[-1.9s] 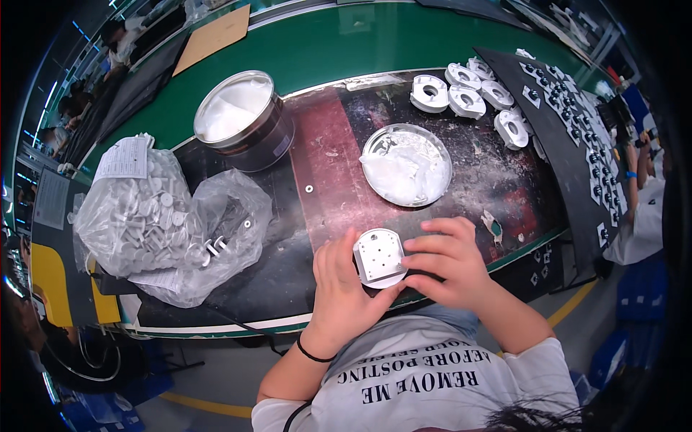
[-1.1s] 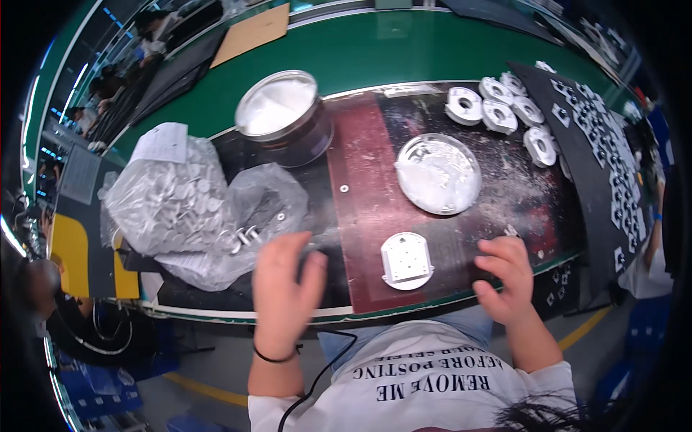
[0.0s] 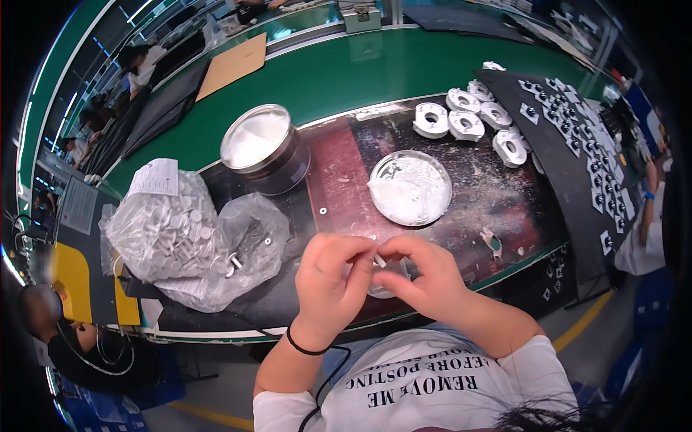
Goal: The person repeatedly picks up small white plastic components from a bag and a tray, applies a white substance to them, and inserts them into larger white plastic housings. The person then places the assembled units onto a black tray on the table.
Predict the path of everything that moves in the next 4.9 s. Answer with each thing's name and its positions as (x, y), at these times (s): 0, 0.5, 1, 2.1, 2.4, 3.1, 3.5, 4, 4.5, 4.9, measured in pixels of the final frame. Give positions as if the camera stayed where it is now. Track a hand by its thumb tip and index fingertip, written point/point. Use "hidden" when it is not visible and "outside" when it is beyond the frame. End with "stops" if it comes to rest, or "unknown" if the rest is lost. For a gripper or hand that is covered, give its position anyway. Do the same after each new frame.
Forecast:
white plastic housing with square plate: (385, 283) (385, 283) (385, 283) (385, 283) (385, 283) (386, 277) (386, 277) (381, 265) (334, 86) (323, 90)
white plastic ring housing: (493, 67) (493, 67) (493, 67) (493, 67) (493, 67) (493, 67) (493, 67) (493, 67) (493, 67) (400, 56)
small white round-headed pin: (378, 259) (412, 236) (446, 205) (447, 208) (456, 212) (388, 241) (385, 250) (374, 243) (341, 132) (322, 75)
left hand: (367, 252)/(364, 246) (389, 278)/(394, 273) (355, 286)/(355, 278) (350, 288)/(349, 282) (359, 296)/(349, 273) (395, 303)/(358, 239) (395, 302)/(357, 238) (393, 295)/(352, 224) (344, 98)/(301, 75) (357, 104)/(354, 72)
right hand: (379, 282)/(382, 248) (426, 245)/(425, 234) (452, 213)/(454, 205) (454, 213)/(456, 208) (458, 227)/(448, 222) (387, 253)/(378, 245) (394, 257)/(383, 243) (472, 259)/(463, 244) (478, 261)/(475, 255) (482, 267)/(479, 261)

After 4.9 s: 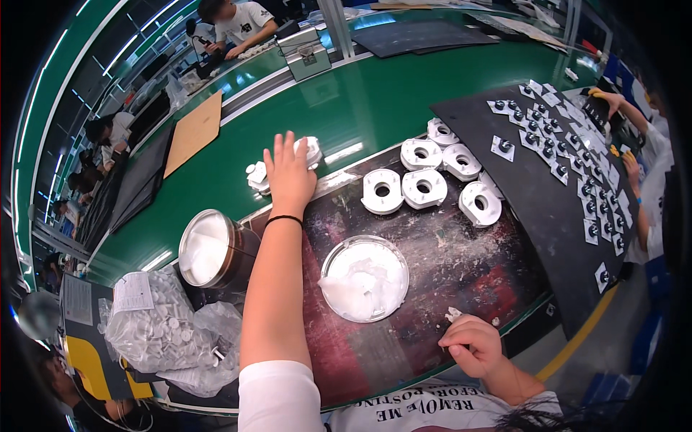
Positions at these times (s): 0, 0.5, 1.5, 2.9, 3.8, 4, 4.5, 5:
white plastic ring housing: (307, 152) (334, 323) (358, 383) (352, 378) (358, 369) stops
white square plate with black knob: (503, 148) (503, 148) (503, 148) (358, 380) (361, 368) (361, 367) (363, 366) (365, 363)
left hand: (308, 171)/(298, 137) (324, 292)/(338, 266) (372, 388)/(337, 348) (350, 389)/(349, 386) (367, 385)/(342, 346) (372, 388)/(341, 346) (375, 389)/(340, 348) (242, 355)/(235, 342)
right hand: (448, 346)/(444, 342) (451, 341)/(447, 338) (496, 252)/(500, 228) (383, 379)/(356, 374) (375, 385)/(364, 366) (373, 385)/(364, 368) (377, 383)/(366, 366) (425, 359)/(425, 331)

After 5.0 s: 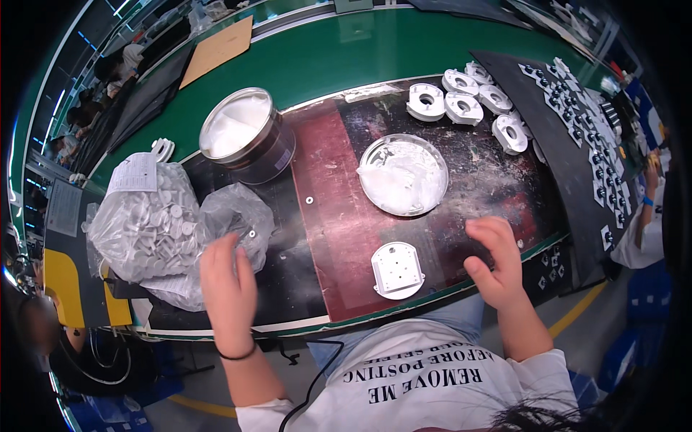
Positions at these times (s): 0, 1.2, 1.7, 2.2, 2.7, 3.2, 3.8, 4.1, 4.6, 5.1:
white plastic ring housing: (398, 271) (398, 271) (398, 271) (398, 271) (398, 271) (398, 271) (396, 273) (398, 270) (367, 123) (309, 81)
white square plate with black knob: (398, 268) (398, 268) (398, 268) (398, 268) (398, 268) (398, 268) (400, 273) (402, 271) (365, 122) hidden
small white round-headed pin: hidden (217, 253) (253, 238) (450, 179) (446, 180) (445, 214) (400, 243) (400, 249) hidden hidden
left hand: (250, 256)/(245, 240) (206, 254)/(197, 242) (214, 261)/(202, 245) (258, 285)/(244, 266) (261, 285)/(249, 267) (306, 296)/(288, 267) (402, 299)/(368, 227) (404, 301)/(367, 228) (376, 161)/(335, 78) (330, 83)/(282, 65)
right hand: (463, 263)/(467, 230) (239, 269)/(237, 265) (279, 234)/(263, 222) (461, 185)/(459, 178) (458, 186)/(454, 179) (442, 229)/(431, 218) (398, 253)/(394, 242) (421, 253)/(408, 238) (484, 249)/(477, 244) (478, 257)/(472, 252)

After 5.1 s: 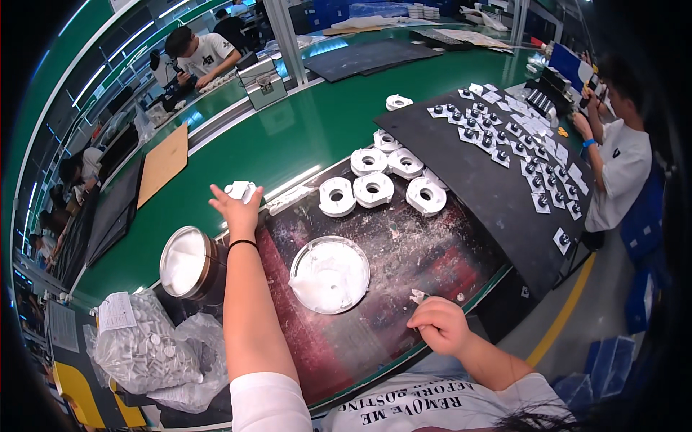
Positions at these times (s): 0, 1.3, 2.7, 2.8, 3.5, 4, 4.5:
white plastic ring housing: (241, 193) (145, 275) stops
white plastic ring housing: (336, 197) (342, 363) (322, 378) (322, 380) (320, 362) (317, 364) (311, 363)
white plastic ring housing: (399, 103) (399, 103) (399, 103) (399, 103) (399, 103) (294, 161) (338, 183)
left hand: (259, 191)/(215, 183) (350, 383)/(307, 346) (290, 392)/(303, 326) (290, 387)/(302, 328) (352, 386)/(289, 347) (342, 382)/(291, 348) (326, 381)/(273, 349)
right hand: (420, 323)/(412, 322) (332, 331)/(320, 336) (350, 395)/(305, 352) (345, 395)/(306, 354) (319, 205)/(313, 172) (301, 183)/(303, 165) (419, 210)/(417, 187)

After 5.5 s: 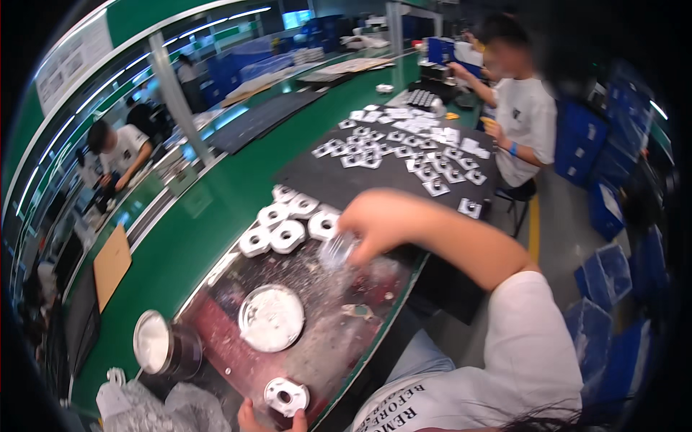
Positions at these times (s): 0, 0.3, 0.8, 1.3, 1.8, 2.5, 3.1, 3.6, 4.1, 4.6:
white square plate with black knob: (338, 251) (295, 386) (284, 390) stops
left hand: (303, 407)/(258, 391) (308, 409)/(301, 402) (292, 405)/(283, 406) (325, 404)/(256, 386) (325, 402)/(253, 385) (323, 403)/(255, 387) (322, 403)/(253, 386) (322, 404)/(255, 386) (209, 406)/(199, 401) (179, 404)/(174, 399)
right hand: (361, 260)/(352, 237) (320, 390)/(297, 370) (285, 409)/(260, 377) (313, 401)/(281, 398) (315, 397)/(292, 393) (321, 391)/(297, 381) (321, 391)/(299, 385) (324, 396)/(304, 391) (341, 376)/(326, 364) outside

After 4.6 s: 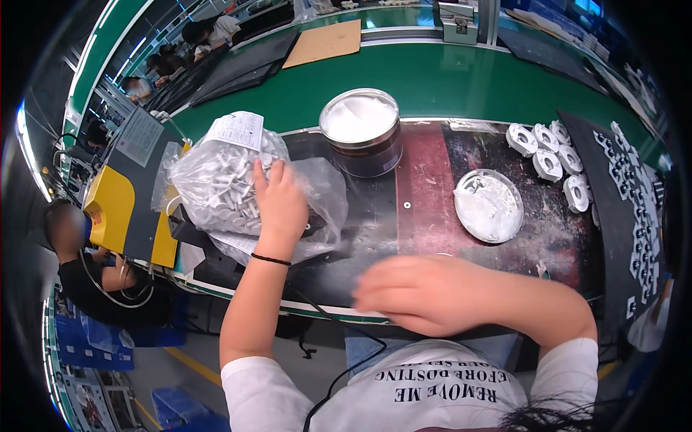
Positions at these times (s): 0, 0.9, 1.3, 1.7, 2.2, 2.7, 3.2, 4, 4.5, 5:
small white round-headed pin: hidden hidden (513, 229) (510, 228) (518, 228) (517, 229) (519, 237) (443, 256) stops
left hand: (299, 191)/(297, 184) (291, 190)/(289, 158) (333, 247)/(337, 220) (357, 267)/(362, 241) (372, 282)/(377, 256) (376, 286)/(381, 261) (404, 308)/(392, 257) (439, 309)/(413, 246) stops
right hand: (388, 313)/(363, 305) (334, 208)/(331, 202) (517, 235)/(518, 227) (515, 236)/(517, 230) (523, 238)/(522, 224) (524, 241)/(524, 230) (516, 248)/(517, 236) (440, 267)/(440, 257) stops

